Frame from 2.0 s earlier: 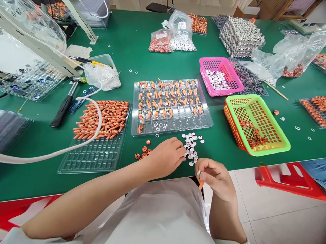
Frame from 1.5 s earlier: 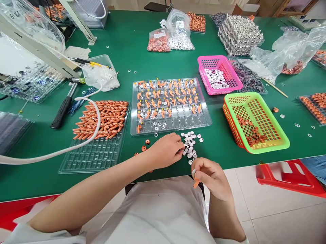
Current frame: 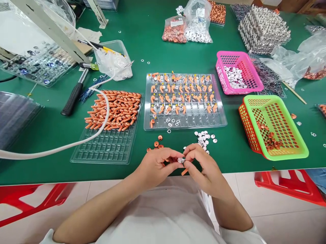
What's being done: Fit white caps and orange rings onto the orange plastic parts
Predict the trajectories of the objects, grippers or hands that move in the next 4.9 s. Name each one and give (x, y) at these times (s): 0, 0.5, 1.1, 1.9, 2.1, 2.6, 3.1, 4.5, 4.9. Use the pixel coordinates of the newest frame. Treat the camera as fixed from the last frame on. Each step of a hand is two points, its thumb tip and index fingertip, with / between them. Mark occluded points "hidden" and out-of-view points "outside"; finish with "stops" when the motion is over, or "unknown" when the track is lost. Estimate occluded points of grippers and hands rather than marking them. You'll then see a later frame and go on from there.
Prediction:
orange plastic earpiece part: (185, 170) (183, 170) (184, 171) (183, 173) (183, 171) (181, 164) (186, 161) (182, 168) (191, 165)
white round cap: (181, 160) (180, 161) (180, 164) (179, 167) (179, 163) (180, 155) (182, 158) (180, 162) (193, 159)
left hand: (181, 163)/(183, 160) (180, 162)/(184, 160) (179, 163)/(184, 165) (177, 165)/(184, 167) (177, 163)/(184, 165) (181, 158)/(182, 153) (182, 157)/(182, 157) (181, 162)/(176, 154) (171, 163)/(165, 159)
right hand: (188, 162)/(188, 167) (185, 163)/(185, 167) (185, 163)/(188, 168) (183, 165)/(187, 171) (183, 162)/(185, 168) (184, 166)/(185, 157) (187, 166)/(185, 159) (184, 164)/(177, 161) (194, 160)/(188, 162)

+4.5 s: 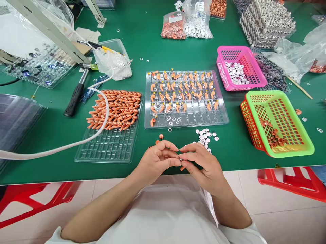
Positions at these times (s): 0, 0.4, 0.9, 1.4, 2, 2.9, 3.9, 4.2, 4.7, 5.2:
orange plastic earpiece part: (183, 166) (192, 163) (191, 161) (184, 164) (181, 165) (183, 165) (186, 164) (186, 165) (186, 165) (186, 169)
white round cap: (181, 160) (194, 157) (192, 154) (185, 159) (183, 160) (184, 159) (184, 156) (182, 156) (182, 157) hidden
orange ring: (161, 136) (161, 136) (161, 136) (164, 136) (169, 139) (179, 145) hidden hidden hidden hidden
left hand: (182, 160)/(176, 153) (172, 161)/(166, 157) (145, 136)/(146, 136) (162, 138)/(163, 139) (165, 136)/(164, 138) (178, 151)/(181, 145) (181, 158)/(183, 154) (180, 157)/(184, 155) (180, 159)/(186, 156) (180, 163)/(190, 160)
right hand: (185, 162)/(178, 159) (195, 158)/(189, 160) (194, 155)/(189, 157) (188, 161)/(183, 162) (185, 161)/(180, 162) (186, 163)/(182, 160) (187, 156)/(186, 161) (184, 156)/(185, 161) (184, 157)/(185, 163) (183, 160)/(187, 164)

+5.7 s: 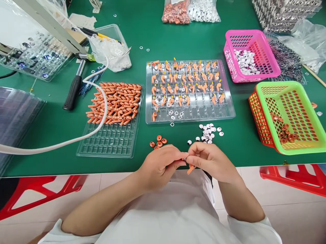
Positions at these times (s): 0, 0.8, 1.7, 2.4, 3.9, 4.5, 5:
orange plastic earpiece part: (191, 169) (186, 155) (187, 154) (188, 159) (185, 159) (184, 155) (187, 156)
left hand: (182, 160)/(191, 159) (184, 156)/(188, 153) (182, 156)/(188, 153) (183, 154)/(187, 153) (181, 154)/(184, 152) (177, 152)/(183, 153) (182, 154)/(184, 154)
right hand: (185, 159)/(190, 162) (190, 155)/(188, 157) (189, 153)/(189, 158) (187, 152)/(187, 155) (188, 156)/(185, 150) (188, 155)/(185, 151) (184, 160)/(183, 154)

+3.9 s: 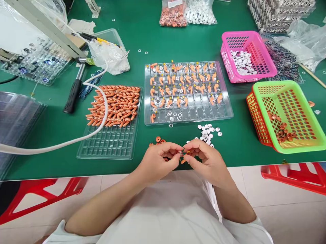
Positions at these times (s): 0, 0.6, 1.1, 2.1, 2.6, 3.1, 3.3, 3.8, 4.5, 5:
orange plastic earpiece part: (184, 159) (183, 156) (185, 156) (185, 161) (185, 165) (187, 161) (184, 160) (189, 156) (188, 157) (189, 152)
left hand: (180, 155)/(183, 153) (176, 153)/(182, 154) (180, 155)/(182, 155) (184, 161)/(189, 158) (183, 162)/(189, 161) (184, 156)/(188, 155) (182, 152)/(185, 154) (182, 156)/(192, 155) (189, 159)/(192, 157) (185, 155)/(191, 153)
right hand: (187, 156)/(184, 151) (187, 155)/(183, 152) (183, 161)/(181, 154) (187, 160)/(185, 158) (186, 160)/(183, 160) (192, 160)/(189, 147) (199, 159)/(194, 147) (194, 155)/(193, 155) (196, 160)/(191, 156) (197, 155)/(191, 153)

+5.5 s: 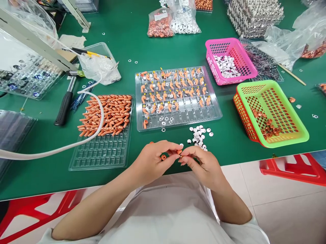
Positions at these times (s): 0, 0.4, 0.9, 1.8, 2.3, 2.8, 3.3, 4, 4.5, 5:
left hand: (176, 155)/(182, 151) (183, 154)/(185, 148) (181, 153)/(184, 148) (181, 153)/(188, 147) (181, 156)/(188, 151) (183, 162)/(189, 156) (181, 156)/(182, 152) (180, 160)/(183, 155) (178, 159)/(189, 155) (177, 159)/(186, 159)
right hand: (184, 158)/(181, 157) (189, 156)/(184, 156) (186, 158)/(184, 157) (189, 156)/(181, 152) (188, 156)/(184, 157) (185, 158)/(188, 160) (183, 158)/(183, 157) (184, 160)/(182, 159) (185, 158)/(186, 160) (183, 159)/(185, 163)

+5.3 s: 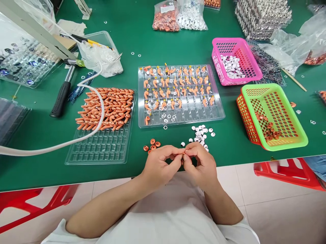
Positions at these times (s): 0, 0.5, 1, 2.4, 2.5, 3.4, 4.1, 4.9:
orange plastic earpiece part: (184, 153) (186, 148) (187, 147) (183, 152) (182, 152) (186, 160) stops
left hand: (181, 155)/(188, 155) (184, 147)/(185, 145) (182, 149)/(187, 146) (183, 157)/(188, 159) (184, 158)/(187, 158) (181, 163)/(187, 163) (178, 162)/(184, 164) (176, 164)/(184, 162)
right hand: (187, 156)/(186, 158) (184, 158)/(184, 155) (188, 158)/(187, 154) (189, 159)/(188, 153) (189, 160)/(187, 154) (190, 163)/(187, 155) (189, 162)/(185, 156) (186, 164)/(184, 157)

